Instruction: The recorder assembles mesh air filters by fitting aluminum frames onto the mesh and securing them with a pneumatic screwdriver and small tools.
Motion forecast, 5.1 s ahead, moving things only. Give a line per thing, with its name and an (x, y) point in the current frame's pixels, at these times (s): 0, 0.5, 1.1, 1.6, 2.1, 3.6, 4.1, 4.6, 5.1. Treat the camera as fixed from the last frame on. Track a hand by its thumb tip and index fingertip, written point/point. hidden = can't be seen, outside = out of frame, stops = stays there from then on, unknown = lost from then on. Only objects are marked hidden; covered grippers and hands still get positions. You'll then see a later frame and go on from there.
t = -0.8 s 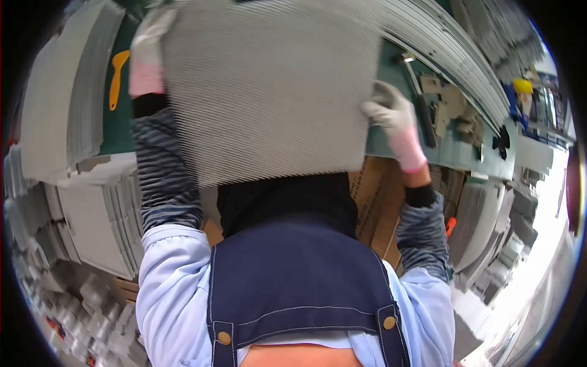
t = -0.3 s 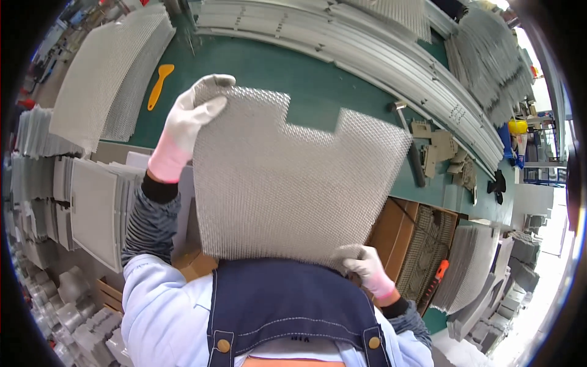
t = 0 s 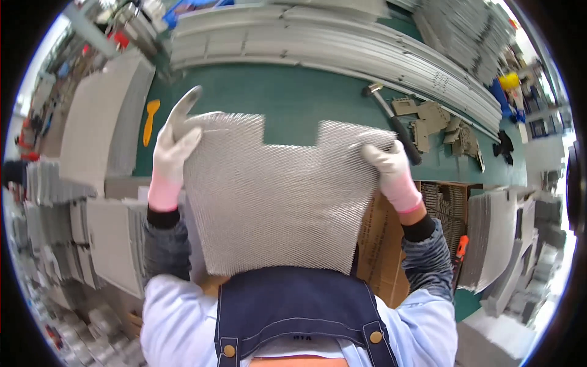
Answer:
notched aluminum mesh sheet: (280, 197) (304, 183) (280, 185) (285, 183) (277, 168) (272, 191) (275, 181) (287, 182) (283, 180)
small gray-beige metal plate: (433, 116) (427, 116) (367, 96) (302, 110) (297, 119) (310, 133) (293, 125) (275, 130) (290, 128)
left hand: (199, 129)/(200, 97) (288, 136)/(287, 131) (288, 140)/(289, 131) (290, 144)/(311, 119) (278, 129)/(285, 108) (271, 120)/(277, 116) (251, 155)/(249, 118) (197, 116)/(207, 118) (218, 123)/(224, 103)
right hand: (363, 146)/(359, 137) (387, 111)/(389, 107) (363, 97)/(361, 87) (302, 104)/(297, 96) (295, 111)/(283, 103) (298, 152)/(305, 139) (283, 145)/(286, 106) (374, 78)/(377, 79) (435, 69)/(430, 59)

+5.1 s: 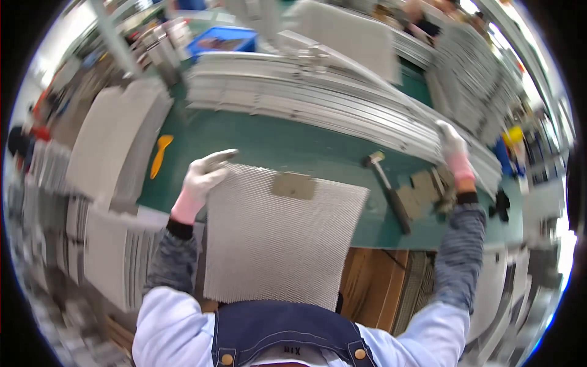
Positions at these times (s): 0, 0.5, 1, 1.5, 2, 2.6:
notched aluminum mesh sheet: (280, 237) (268, 259) (252, 253) (239, 263) (244, 272) (262, 277)
small gray-beige metal plate: (293, 185) (312, 206) (294, 209) (285, 224) (285, 241) (276, 249)
long aluminum frame strip: (390, 90) (229, 157) (198, 168) (171, 190) (172, 212) (178, 217)
left hand: (226, 174)/(233, 154) (252, 182)/(257, 149) (220, 198)/(225, 173) (208, 204)/(216, 181) (169, 224)/(178, 188) (151, 214)/(160, 192)
right hand: (441, 131)/(438, 121) (356, 175)/(341, 162) (289, 182)/(285, 177) (247, 206)/(255, 199) (335, 239)/(327, 219) (369, 255)/(353, 236)

